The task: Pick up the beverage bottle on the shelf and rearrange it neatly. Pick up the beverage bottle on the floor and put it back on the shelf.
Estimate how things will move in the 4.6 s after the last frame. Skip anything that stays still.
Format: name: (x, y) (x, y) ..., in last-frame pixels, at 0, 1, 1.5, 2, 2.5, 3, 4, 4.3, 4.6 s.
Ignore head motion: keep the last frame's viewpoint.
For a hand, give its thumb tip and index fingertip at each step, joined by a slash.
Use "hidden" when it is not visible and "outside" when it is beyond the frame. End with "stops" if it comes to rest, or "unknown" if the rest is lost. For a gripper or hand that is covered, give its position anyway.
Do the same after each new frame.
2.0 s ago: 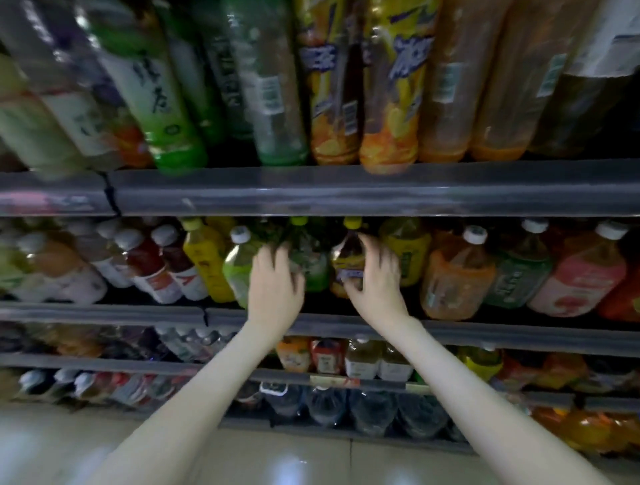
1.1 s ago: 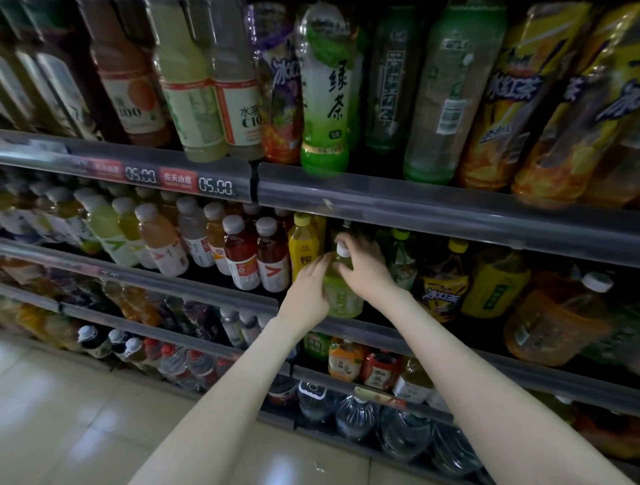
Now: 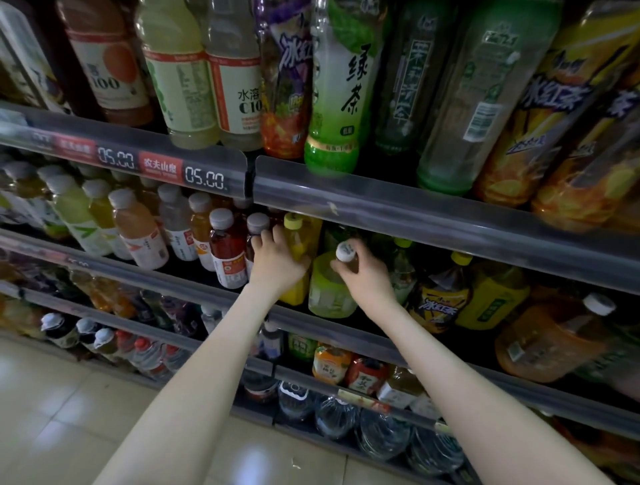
large light-green drink bottle with white cap: (333, 282) (457, 347) (485, 355) (410, 307) (384, 294) (379, 284) (390, 278) stops
green tea bottle with green cap: (401, 272) (401, 272) (389, 294) (344, 278) (341, 276) (339, 270) (334, 265) (339, 269) (339, 269)
left hand: (309, 254)/(277, 235) (394, 271)/(386, 234) (379, 285)/(371, 259) (344, 244)/(334, 224) (335, 293)/(340, 246) (335, 297)/(341, 246) (377, 301)/(362, 249) (356, 331)/(355, 290) (267, 396)/(261, 369)
right hand: (332, 257)/(343, 241) (462, 305)/(483, 316) (498, 315)/(520, 329) (425, 266)/(436, 269) (386, 261)/(398, 242) (389, 295)/(383, 249) (445, 321)/(440, 268) (413, 343)/(422, 297) (311, 404)/(309, 367)

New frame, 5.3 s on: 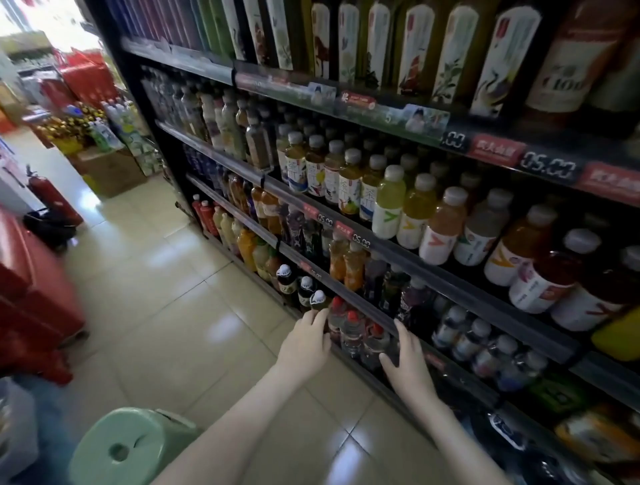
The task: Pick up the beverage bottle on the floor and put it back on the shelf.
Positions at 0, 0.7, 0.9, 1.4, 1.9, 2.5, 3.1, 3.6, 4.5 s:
small clear soda bottle with teal label: hidden (321, 238) (321, 238) (315, 242) (305, 270) (419, 338) (447, 367) (477, 394) (463, 379)
small clear soda bottle with yellow label: hidden hidden hidden hidden hidden (415, 322) (430, 329) (429, 322) (424, 324)
left hand: (326, 330)/(326, 303) (297, 252)/(293, 229) (308, 248)/(301, 227) (312, 257)/(306, 236) (310, 274)/(306, 256) (409, 321)/(413, 300) (439, 346)/(442, 319) (441, 332)/(434, 300) (441, 340)/(441, 312)
right hand: (381, 351)/(396, 316) (307, 254)/(310, 232) (311, 244)/(313, 225) (312, 244)/(311, 234) (300, 274)/(297, 265) (406, 328)/(428, 325) (435, 352)/(466, 356) (468, 376)/(498, 387) (454, 363)/(480, 370)

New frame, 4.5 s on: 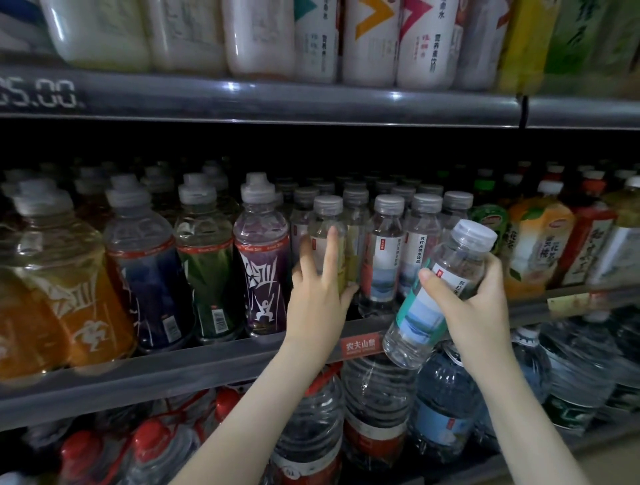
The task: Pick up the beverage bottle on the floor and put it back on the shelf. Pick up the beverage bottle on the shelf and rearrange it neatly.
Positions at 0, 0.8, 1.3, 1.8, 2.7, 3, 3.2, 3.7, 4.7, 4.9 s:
small clear soda bottle with teal label: (438, 296) (461, 309) (487, 311) (575, 314) (576, 259) (487, 246) (472, 246) (459, 251) stops
small clear soda bottle with yellow label: (328, 250) (356, 252) (362, 250) (377, 251) (377, 251) (377, 251) (377, 251) (377, 251) (348, 274) (342, 276)
small clear soda bottle with blue label: (455, 212) (455, 212) (455, 212) (493, 226) (609, 246) (416, 271) (386, 291) (372, 297) (215, 319) (209, 321)
left hand: (351, 293)/(326, 233) (369, 279)/(340, 218) (381, 276)/(350, 219) (475, 241)/(477, 191) (449, 223)/(388, 180) (354, 233)/(306, 187) (340, 239)/(296, 189) (338, 230)/(290, 183) (238, 243)/(168, 176) (236, 243)/(166, 178)
right hand: (420, 271)/(453, 245) (443, 282)/(478, 258) (470, 279)/(510, 257) (554, 286)/(604, 264) (556, 237)/outside (470, 227)/(509, 204) (454, 228)/(486, 200) (444, 233)/(474, 206) (334, 238)/(335, 195) (324, 257)/(334, 205)

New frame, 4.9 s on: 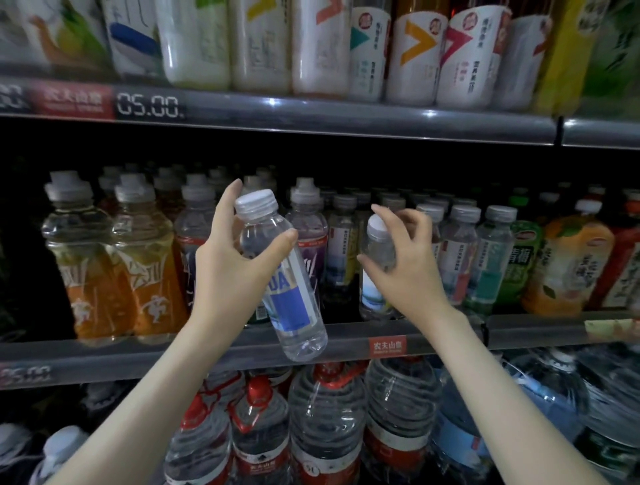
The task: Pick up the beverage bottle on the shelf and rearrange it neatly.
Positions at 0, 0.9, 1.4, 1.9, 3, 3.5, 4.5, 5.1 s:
small clear soda bottle with teal label: (491, 262) (491, 262) (491, 262) (498, 257) (515, 271) (485, 263) (489, 258) (489, 258)
small clear soda bottle with yellow label: (378, 270) (452, 259) (394, 263) (392, 257) stops
small clear soda bottle with blue label: (282, 277) (360, 253) (359, 256) (363, 252) (358, 264) (366, 245) (470, 258) (457, 260)
small clear soda bottle with pink label: (458, 257) (458, 257) (458, 257) (458, 257) (458, 257) (458, 257) (601, 267) (540, 272)
left hand: (290, 232)/(238, 175) (384, 233)/(345, 188) (373, 240)/(343, 192) (380, 260)/(352, 215) (379, 251)/(338, 201) (391, 225)/(346, 176) (501, 230)/(478, 184) (456, 260)/(461, 228)
right hand: (360, 255)/(372, 209) (440, 248)/(495, 202) (375, 250)/(403, 204) (465, 232)/(494, 203) (504, 272)/(516, 237) (450, 236)/(472, 221) (583, 249)/(639, 223) (520, 253)/(563, 221)

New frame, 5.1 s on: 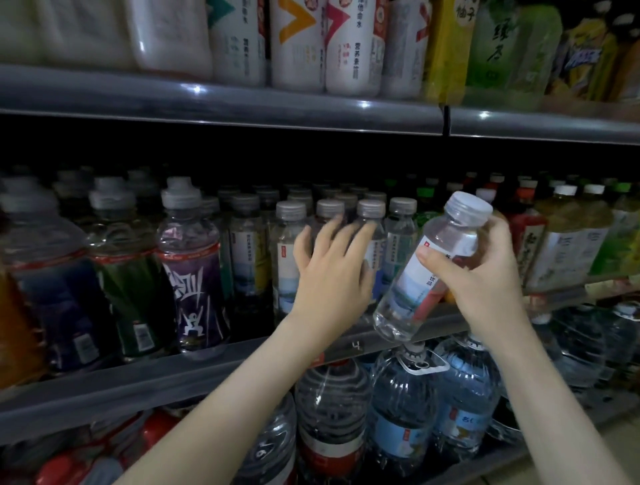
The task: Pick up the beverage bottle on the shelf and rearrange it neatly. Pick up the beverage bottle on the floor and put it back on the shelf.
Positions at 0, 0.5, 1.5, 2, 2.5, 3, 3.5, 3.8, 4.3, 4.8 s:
small clear soda bottle with yellow label: (289, 260) (274, 277) (243, 313) (247, 270) (245, 267) (243, 265) (243, 265) (243, 265) (243, 265) hidden
small clear soda bottle with pink label: (432, 268) (283, 265) (82, 281) (162, 280) (214, 277) (302, 268) (287, 262) (288, 267) stops
left hand: (359, 260)/(363, 224) (280, 309)/(259, 254) (147, 294)/(91, 287) (199, 293)/(160, 272) (253, 310)/(206, 268) (249, 302)/(234, 252) (191, 297)/(177, 248) outside outside outside
right hand: (415, 249)/(453, 213) (260, 260)/(296, 223) (236, 340)/(210, 318) (238, 282)/(227, 224) (226, 316)/(239, 258) (271, 289)/(305, 256) (259, 286)/(286, 256) (103, 316)/(93, 262) outside outside

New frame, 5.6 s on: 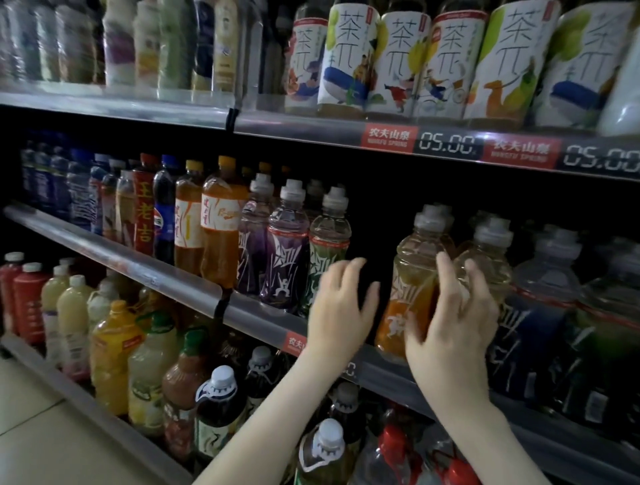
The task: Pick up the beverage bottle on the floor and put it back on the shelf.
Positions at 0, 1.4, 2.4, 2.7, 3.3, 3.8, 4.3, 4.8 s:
green sports drink bottle: (326, 248) outside outside outside outside outside outside outside
blue sports drink bottle: (535, 315) (535, 315) (528, 343) (599, 323) outside stops
purple sports drink bottle: outside outside outside outside outside outside outside (528, 370)
left hand: (377, 282)/(359, 256) outside/(614, 288) (547, 359)/(481, 297) (593, 349)/(524, 276) outside/(607, 266) outside outside/(636, 359) (568, 372)/(476, 310)
right hand: (413, 316)/(445, 258) outside outside outside outside outside outside outside

